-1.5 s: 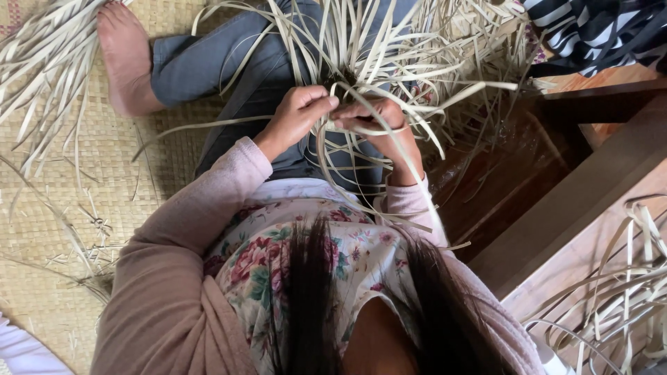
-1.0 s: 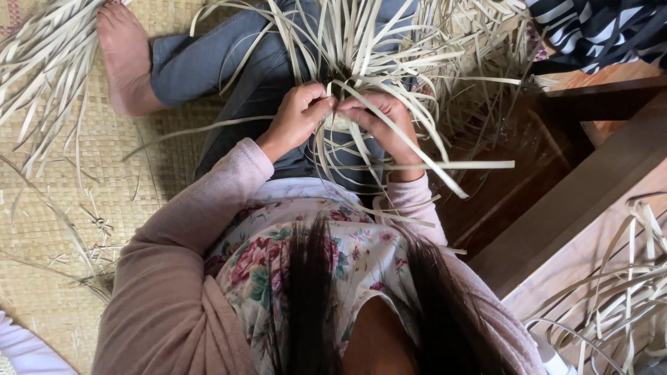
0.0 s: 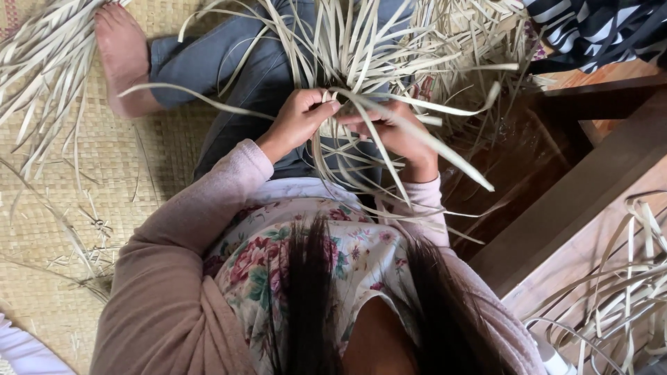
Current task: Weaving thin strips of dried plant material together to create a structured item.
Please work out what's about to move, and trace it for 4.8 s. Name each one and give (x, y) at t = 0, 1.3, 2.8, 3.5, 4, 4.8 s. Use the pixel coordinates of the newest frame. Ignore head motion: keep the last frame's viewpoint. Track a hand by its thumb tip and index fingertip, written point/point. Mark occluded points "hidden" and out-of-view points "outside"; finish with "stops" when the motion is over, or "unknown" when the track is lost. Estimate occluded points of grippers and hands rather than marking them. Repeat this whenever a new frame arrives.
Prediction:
small woven straw basket with loose strips: (339, 108) (341, 110) (340, 117) (344, 91) (346, 76) (343, 83)
left hand: (336, 106)/(330, 120) (349, 122)/(337, 127) (343, 115)/(328, 127) (351, 81)/(343, 89) (354, 72)/(346, 74) (356, 85)/(348, 86)
right hand: (355, 127)/(346, 121) (352, 100)/(342, 103) (342, 144)/(344, 137) (368, 102)/(376, 84) (369, 104)/(373, 99) (329, 122)/(313, 100)

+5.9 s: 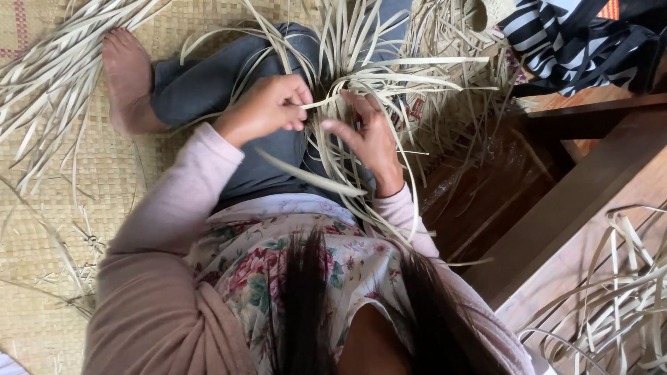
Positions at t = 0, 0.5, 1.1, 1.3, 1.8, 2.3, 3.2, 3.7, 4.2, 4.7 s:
small woven straw basket with loose strips: (336, 109) (331, 113) (330, 115) (328, 116) (327, 117) (335, 114) (338, 121) stops
left hand: (297, 114)/(303, 103) (296, 125)/(277, 87) (71, 4)/outside (248, 65)/(231, 52) (313, 112)/(303, 114) (322, 112)/(318, 117) (324, 126)/(323, 134) (326, 127)/(328, 129) stops
right hand: (326, 124)/(343, 94) (318, 137)/(336, 94) (320, 140)/(338, 97) (317, 139)/(336, 97) (320, 146)/(335, 98) (335, 150)/(346, 92) (372, 166)/(371, 137) (341, 123)/(332, 116) (329, 134)/(327, 132) (349, 140)/(344, 127)

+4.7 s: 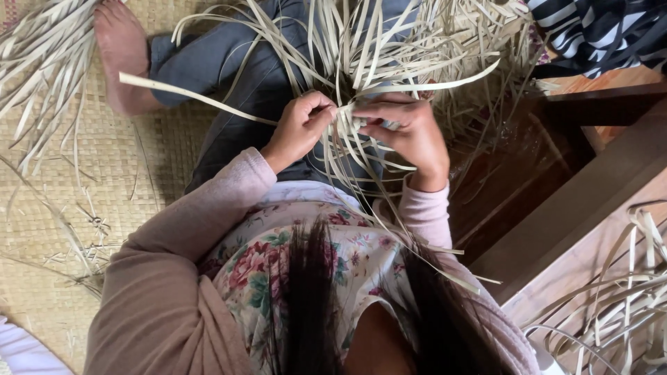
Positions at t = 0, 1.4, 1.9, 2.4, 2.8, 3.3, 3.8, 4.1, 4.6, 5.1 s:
left hand: (332, 114)/(337, 116) (349, 129)/(339, 133) (332, 108)/(335, 118) (337, 110)/(334, 117) (336, 118)/(340, 119) (337, 120)/(338, 119) (339, 125)/(343, 124) (354, 100)/(351, 100) (337, 106)/(335, 121) (345, 118)/(342, 119)
right hand: (359, 131)/(353, 117) (341, 103)/(339, 103) (346, 121)/(341, 116) (344, 134)/(340, 109) (343, 116)/(345, 111) (345, 116)/(348, 111) (357, 87)/(356, 90) (372, 94)/(377, 86) (354, 119)/(360, 91) (355, 103)/(358, 97)

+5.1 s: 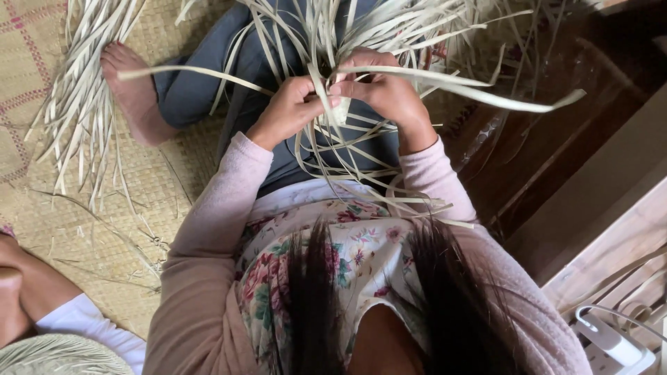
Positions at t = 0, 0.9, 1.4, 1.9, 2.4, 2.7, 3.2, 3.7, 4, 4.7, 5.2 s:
small woven straw basket with loose strips: (331, 100) (339, 98) (342, 101) (337, 101) (337, 102) (335, 101) (340, 102) (320, 103) (320, 108) stops
left hand: (336, 104)/(333, 106) (339, 92)/(345, 90) (346, 110)/(348, 105) (335, 89)/(341, 97) (337, 99)/(339, 98) (339, 92)/(338, 97) (337, 87)/(344, 90) (314, 94)/(311, 90) (257, 121)/(277, 98) (310, 109)/(296, 107) (302, 116)/(295, 116)
right hand: (336, 88)/(337, 81) (355, 103)/(349, 97) (347, 79)/(345, 76) (350, 82)/(354, 91) (355, 78)/(346, 81) (361, 123)/(353, 129) (358, 95)/(351, 83) (325, 120)/(320, 103) (325, 116)/(306, 91) (332, 122)/(308, 80) (327, 125)/(312, 86)

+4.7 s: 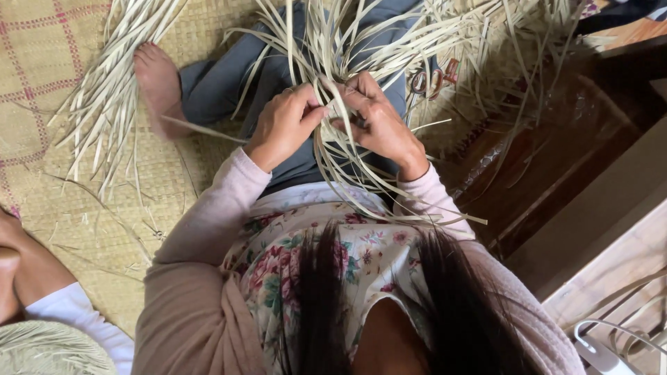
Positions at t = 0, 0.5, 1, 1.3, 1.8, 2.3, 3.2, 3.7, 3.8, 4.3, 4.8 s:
small woven straw basket with loose strips: (332, 110) (332, 112) (330, 112) (335, 110) (351, 93) (351, 103) (343, 105) (343, 107) (342, 108) (348, 110) (346, 111)
left hand: (324, 112)/(311, 109) (315, 118)/(308, 117) (307, 110)/(304, 115) (321, 110)/(321, 114) (335, 85)/(334, 89) (334, 103)/(335, 104) (330, 111)/(331, 112) (328, 110)/(331, 113) (328, 109)/(332, 114) (332, 111)/(335, 117) (335, 116)/(337, 115)
right hand: (343, 125)/(325, 84) (339, 128)/(328, 89) (340, 130)/(325, 90) (345, 128)/(332, 89) (478, 74)/(481, 31) (361, 117)/(359, 87) (347, 120)/(343, 96) (335, 111)/(333, 106) (337, 115)/(332, 110) (379, 112)/(382, 99) (342, 122)/(340, 116)

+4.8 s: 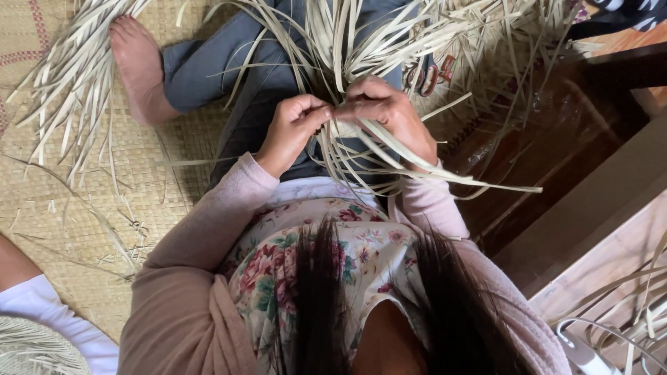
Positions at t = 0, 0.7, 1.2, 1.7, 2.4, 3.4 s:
left hand: (331, 114)/(333, 114) (329, 111)/(329, 112) (333, 109)/(333, 116) (330, 100)/(337, 102) (334, 110)/(337, 114) (340, 105)/(333, 103)
right hand: (340, 121)/(339, 115) (333, 97)/(326, 86) (344, 109)/(339, 101) (337, 84)/(337, 78) (330, 89)/(333, 82) (356, 92)/(348, 82)

